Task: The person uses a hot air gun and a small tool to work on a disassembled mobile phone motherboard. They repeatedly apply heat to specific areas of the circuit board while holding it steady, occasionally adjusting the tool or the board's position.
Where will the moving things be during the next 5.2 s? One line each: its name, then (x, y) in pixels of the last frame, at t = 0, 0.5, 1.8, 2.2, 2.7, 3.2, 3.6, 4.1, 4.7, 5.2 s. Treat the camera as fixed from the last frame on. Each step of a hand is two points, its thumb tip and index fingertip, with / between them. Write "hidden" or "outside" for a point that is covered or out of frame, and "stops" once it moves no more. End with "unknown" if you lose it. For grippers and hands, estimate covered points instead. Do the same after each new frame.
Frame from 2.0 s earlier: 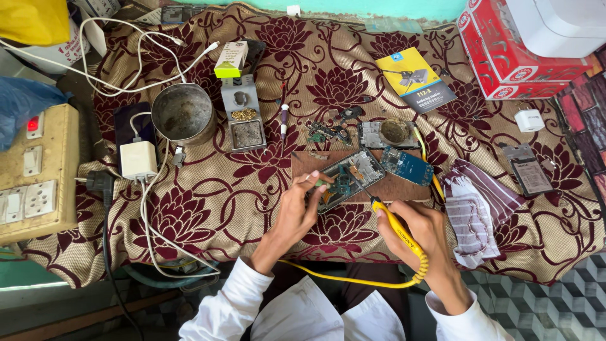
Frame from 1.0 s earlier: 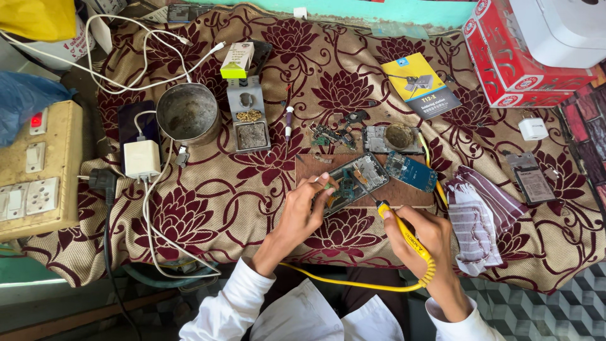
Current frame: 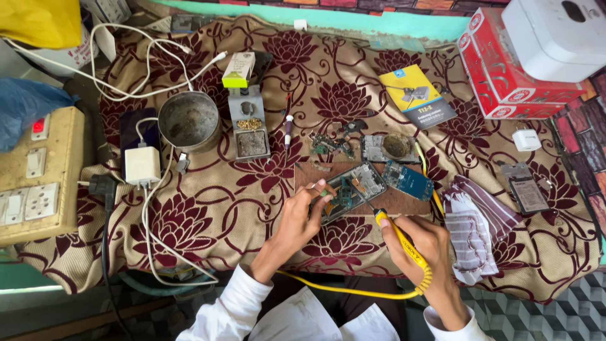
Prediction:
yellow soldering iron: (395, 232) (395, 226) (396, 226) (393, 228) (396, 227) (397, 226) (402, 222) (403, 220) (404, 225) (403, 232)
small green-handled tool: (325, 192) (326, 189) (325, 189) (324, 190) (324, 190) (325, 190) (324, 189) (324, 189) (322, 188) (312, 182)
left hand: (327, 199)/(323, 182) (327, 197)/(323, 179) (327, 196)/(322, 184) (327, 198)/(324, 181) (328, 197)/(323, 180) (328, 197)/(321, 184) (327, 197)/(322, 181) (327, 196)/(319, 185) (325, 194)/(321, 176) (317, 190)/(312, 167)
right hand: (387, 222)/(394, 230) (385, 223)/(390, 205) (396, 224)/(397, 218) (391, 227)/(392, 222) (395, 224)/(398, 223) (397, 222)/(398, 223) (404, 218)/(403, 217) (403, 220)/(402, 211) (403, 223)/(404, 222) (405, 232)/(407, 231)

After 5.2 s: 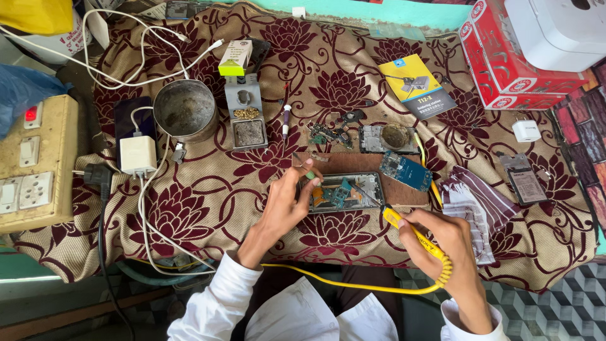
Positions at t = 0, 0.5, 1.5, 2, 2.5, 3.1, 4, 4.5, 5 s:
yellow soldering iron: (401, 225) (399, 228) (399, 230) (405, 225) (405, 224) (413, 220) (406, 221) (414, 217) (407, 218)
right hand: (404, 226)/(405, 225) (400, 227)/(403, 226) (400, 229)/(400, 227) (408, 224)/(408, 224) (408, 225)/(407, 221) (416, 218)/(415, 219) (408, 233)/(403, 217) (421, 212)/(415, 214) (406, 227)/(405, 214)

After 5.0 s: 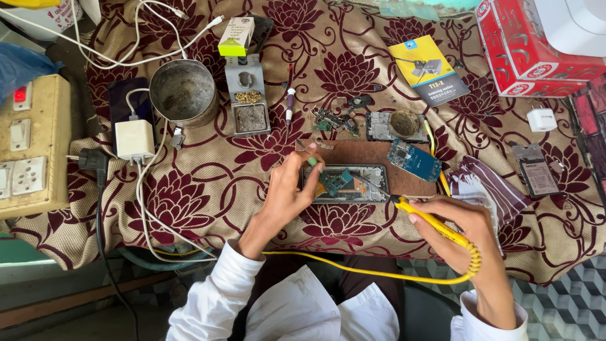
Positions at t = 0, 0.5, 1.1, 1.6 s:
right hand: (413, 220)/(413, 206) (429, 204)/(424, 210) (428, 205)/(423, 208) (421, 211)/(420, 205)

